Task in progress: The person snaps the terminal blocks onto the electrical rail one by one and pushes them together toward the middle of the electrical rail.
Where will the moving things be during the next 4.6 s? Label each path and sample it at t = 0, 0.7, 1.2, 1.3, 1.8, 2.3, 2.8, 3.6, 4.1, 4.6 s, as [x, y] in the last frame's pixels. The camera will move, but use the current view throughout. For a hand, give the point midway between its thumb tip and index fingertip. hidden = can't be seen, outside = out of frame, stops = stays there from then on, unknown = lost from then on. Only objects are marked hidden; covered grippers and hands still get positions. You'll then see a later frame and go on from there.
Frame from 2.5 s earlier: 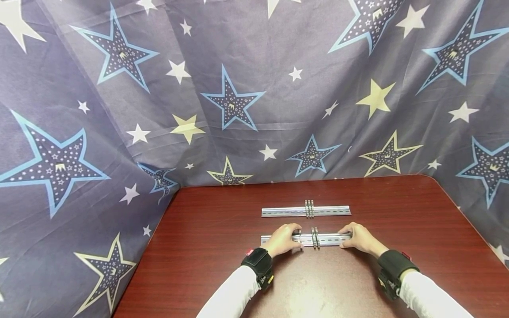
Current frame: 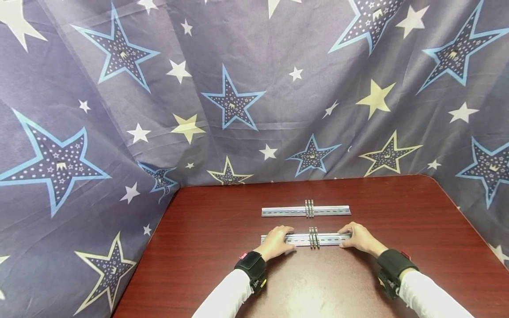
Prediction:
slotted metal rail with terminal blocks: [307, 239] [307, 240] [306, 238] [306, 237] [306, 234] [305, 231] [305, 228] [305, 226] [305, 225] hidden
thin gray terminal block: [311, 238] [311, 238] [310, 236] [310, 235] [310, 232] [309, 229] [309, 227] [308, 224] [308, 223] hidden
left hand: [285, 237] [271, 240] [269, 238] [269, 237] [269, 234] [269, 231] [269, 229] stops
right hand: [329, 240] [329, 239] [328, 237] [328, 236] [327, 233] [326, 230] [325, 228] stops

